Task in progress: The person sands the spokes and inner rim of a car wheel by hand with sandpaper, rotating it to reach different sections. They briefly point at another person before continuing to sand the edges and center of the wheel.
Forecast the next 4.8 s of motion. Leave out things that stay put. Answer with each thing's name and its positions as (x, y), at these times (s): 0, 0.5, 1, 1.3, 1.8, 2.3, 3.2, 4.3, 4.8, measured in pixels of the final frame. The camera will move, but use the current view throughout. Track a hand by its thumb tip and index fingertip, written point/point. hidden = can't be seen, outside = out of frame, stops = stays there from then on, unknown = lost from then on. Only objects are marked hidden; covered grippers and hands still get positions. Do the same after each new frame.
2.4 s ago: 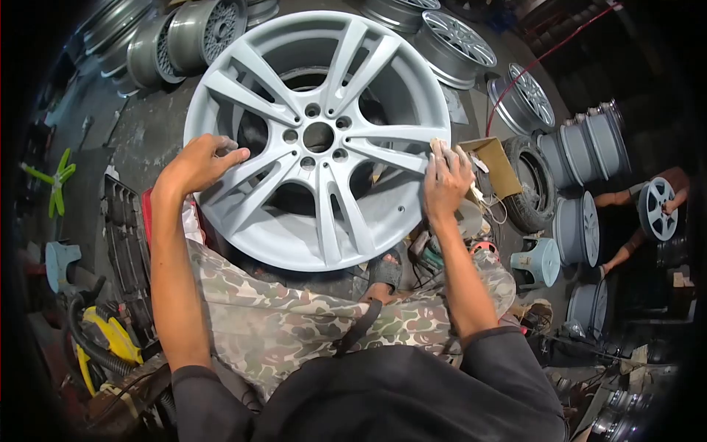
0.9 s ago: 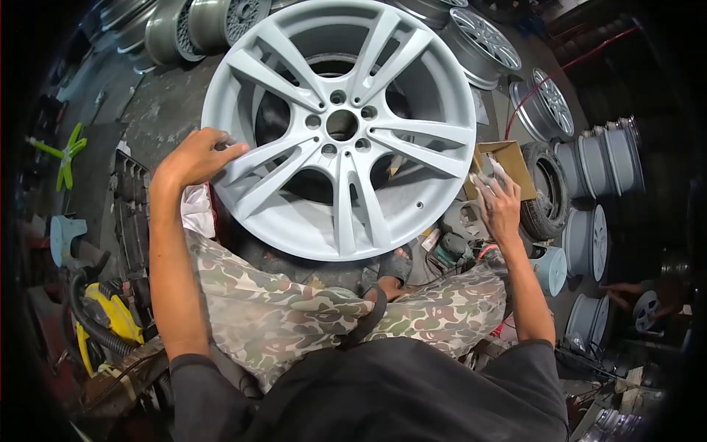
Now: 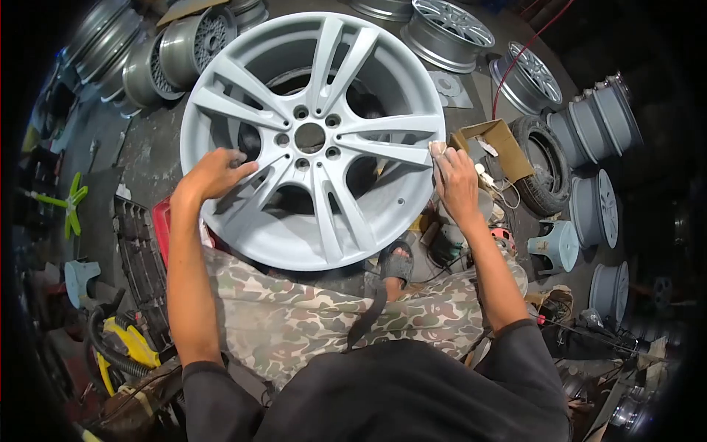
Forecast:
small folded piece of sandpaper: (437, 147) (377, 245) (372, 252) (362, 249) (363, 243) (318, 222) (358, 65) (345, 54) (332, 102)
left hand: (255, 165)/(241, 160) (267, 191)/(243, 183) (260, 192)/(233, 187) (263, 189)/(236, 189) (256, 194)/(233, 192) (269, 190)/(250, 179) (275, 159)/(248, 176) stops
right hand: (438, 170)/(436, 146) (389, 266)/(374, 244) (389, 271)/(368, 251) (379, 271)/(360, 247) (381, 257)/(359, 237) (333, 242)/(316, 225) (371, 82)/(359, 64) (357, 68)/(344, 53) (347, 119)/(332, 100)

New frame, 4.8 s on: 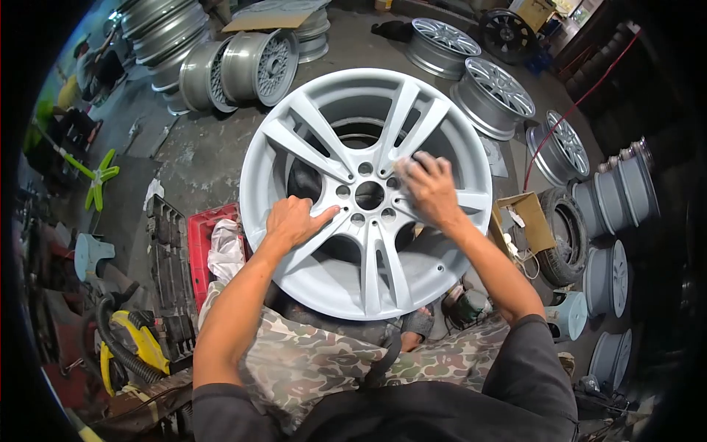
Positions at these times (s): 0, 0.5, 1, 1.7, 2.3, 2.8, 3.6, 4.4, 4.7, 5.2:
small folded piece of sandpaper: (399, 167) (411, 92) (410, 91) (388, 149) (400, 82) (406, 88) (393, 164) (391, 161) (383, 194) (476, 221)
right hand: (409, 186)/(400, 165) (417, 109)/(412, 90) (413, 109)/(408, 89) (404, 165)/(386, 147) (411, 100)/(399, 79) (411, 102)/(406, 84) (392, 153)/(394, 157) (398, 142)/(391, 156) (394, 185)/(388, 196) (482, 213)/(474, 213)

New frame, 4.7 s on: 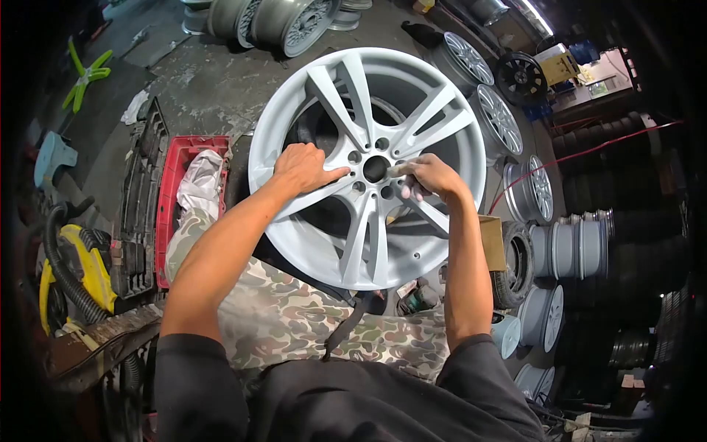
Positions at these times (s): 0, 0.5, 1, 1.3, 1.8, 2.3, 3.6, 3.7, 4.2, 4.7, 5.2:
light grey double-spoke car wheel: (374, 169) (380, 170) (391, 174) (395, 178) (433, 198) (444, 205) (433, 201) stops
small folded piece of sandpaper: (395, 171) (460, 221) (484, 224) (490, 230) (474, 235) (472, 236) (387, 222) hidden hidden hidden hidden
left hand: (347, 173)/(308, 169) (348, 176)/(312, 170) (286, 212)/(282, 170) (316, 193)/(312, 168) (372, 262)/(389, 254) (471, 228)/(467, 235) (383, 239)/(381, 233) (384, 271)/(385, 264) (391, 282)/(388, 272) (391, 262)/(381, 258) (388, 269)/(381, 264)
right hand: (409, 166)/(398, 175) (468, 216)/(459, 215) (483, 227)/(482, 221) (490, 236)/(491, 228) (477, 239)/(474, 231) (479, 241)/(476, 234) (459, 253)/(462, 253) stops

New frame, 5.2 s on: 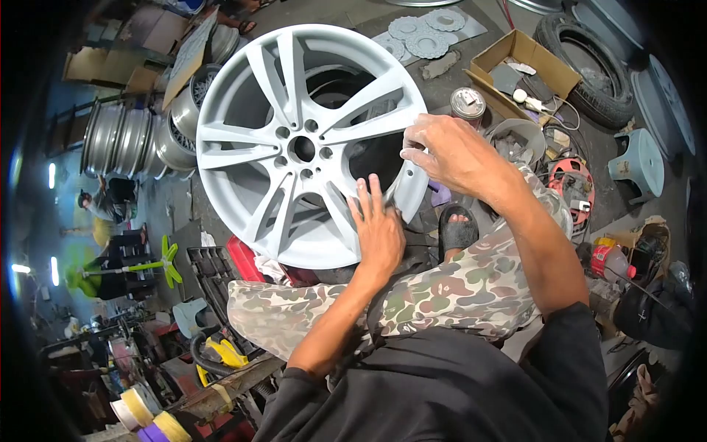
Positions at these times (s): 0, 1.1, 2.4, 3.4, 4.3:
small folded piece of sandpaper: hidden hidden hidden (403, 167) (407, 152)
left hand: (394, 215)/(389, 213) (333, 153)/(356, 145) (382, 221)/(381, 206) (413, 169)/(409, 164) (421, 164)/(416, 151)
right hand: (410, 155)/(420, 147) (414, 146)/(422, 140) (425, 155)/(432, 147) stops

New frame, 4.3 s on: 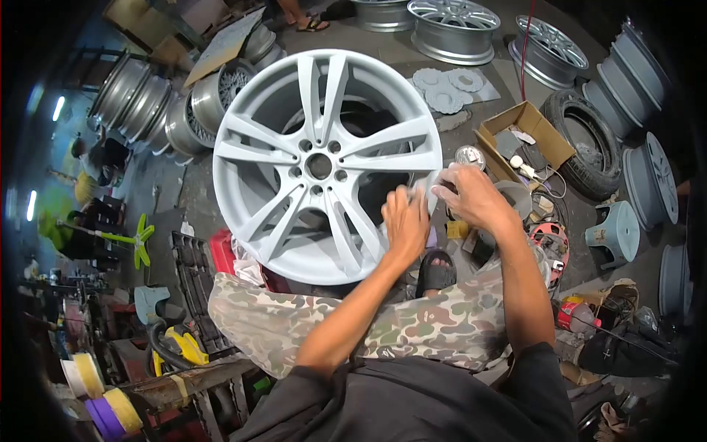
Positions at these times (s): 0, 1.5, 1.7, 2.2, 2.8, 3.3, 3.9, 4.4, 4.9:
small folded piece of sandpaper: (415, 190) (436, 196) (437, 199) (438, 196) (446, 179) (437, 130) (205, 171) (345, 270) (378, 214)
left hand: (426, 203)/(423, 192) (433, 217)/(436, 192) (429, 223)/(437, 196) (417, 219)/(421, 212) (417, 191)/(443, 188) (418, 137)/(433, 125) (208, 167)/(203, 176) (333, 262)/(349, 271) (363, 213)/(375, 226)
right hand: (437, 191)/(443, 187) (460, 181)/(466, 179) (469, 181)/(474, 178) (472, 178)/(479, 176) (475, 178)/(478, 177) (465, 181)/(470, 180) (445, 186)/(450, 183) (397, 195)/(402, 188) (377, 230)/(385, 225)

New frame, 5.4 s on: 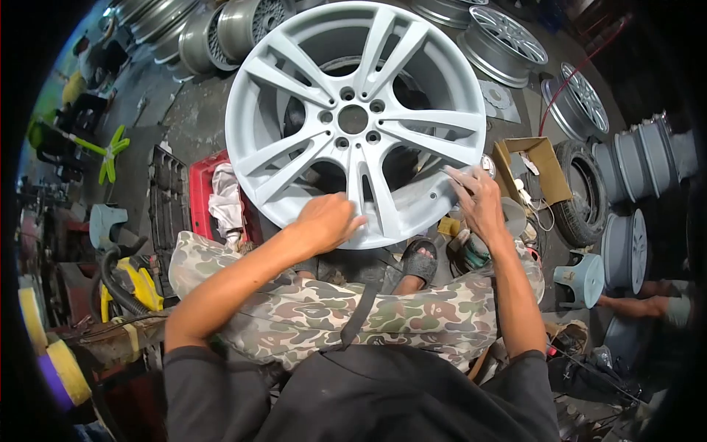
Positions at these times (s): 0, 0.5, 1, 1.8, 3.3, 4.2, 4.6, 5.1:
light grey double-spoke car wheel: (352, 119) (347, 120) (343, 119) (355, 119) (374, 119) (386, 118) stops
small folded piece of sandpaper: (453, 173) (447, 197) (423, 210) (427, 104) (409, 234) (382, 219) (367, 218) (355, 219)
left hand: (362, 219)/(345, 219) (339, 274)/(338, 239) (262, 133)/(254, 136) (251, 161)/(249, 173) (307, 104)/(299, 79) (280, 76)/(283, 73) (271, 75)/(275, 79) (270, 75)/(272, 84)
right hand: (454, 183)/(450, 167) (452, 207)/(451, 194) (422, 208)/(434, 212) (426, 101)/(435, 112) (411, 245)/(414, 241) (391, 235)/(386, 221) (373, 229)/(375, 223) (356, 223)/(363, 226)

